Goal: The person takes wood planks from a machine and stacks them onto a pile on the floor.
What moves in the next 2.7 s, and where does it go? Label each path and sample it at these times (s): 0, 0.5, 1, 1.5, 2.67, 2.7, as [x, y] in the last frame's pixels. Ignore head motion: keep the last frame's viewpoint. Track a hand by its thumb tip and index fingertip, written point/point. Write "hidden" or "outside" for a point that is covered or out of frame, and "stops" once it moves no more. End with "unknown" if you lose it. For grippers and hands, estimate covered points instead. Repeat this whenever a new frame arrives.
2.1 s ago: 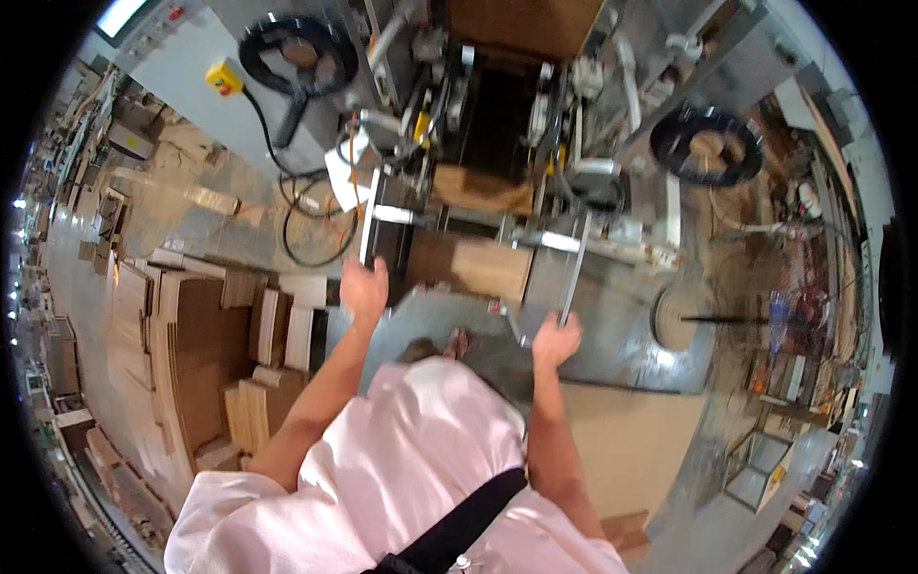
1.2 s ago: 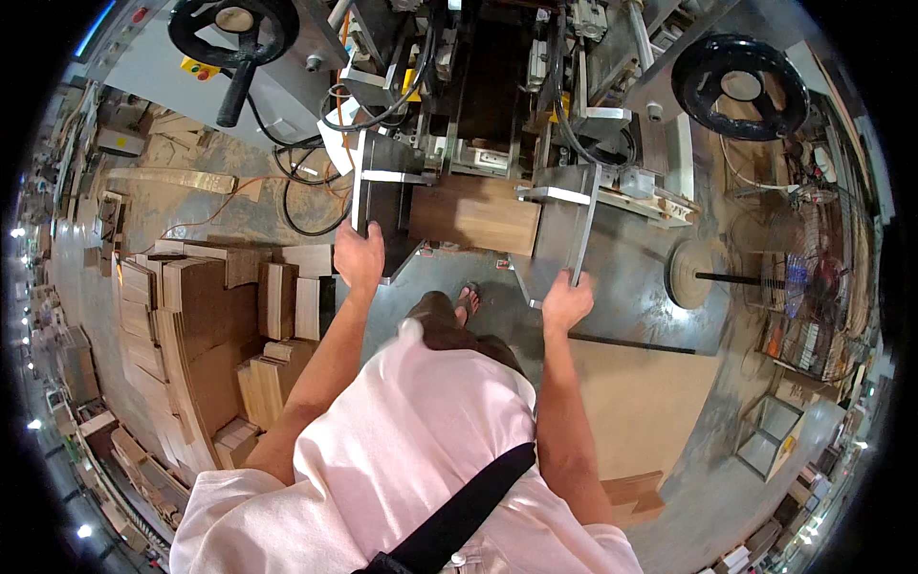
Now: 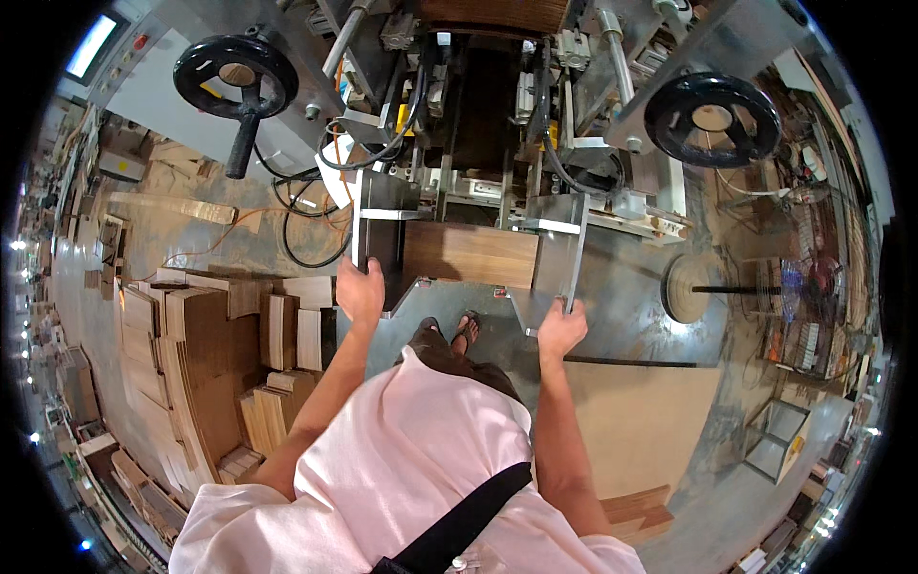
left hand: [371, 261]/[353, 264] [368, 255]/[345, 250] [364, 256]/[345, 255] [369, 263]/[353, 269] [303, 267]/[315, 266] [284, 272]/[299, 268]
right hand: [559, 299]/[563, 302] [549, 295]/[556, 297] [544, 293]/[553, 290] [554, 298]/[560, 299] [573, 309]/[557, 318] [576, 319]/[557, 327]

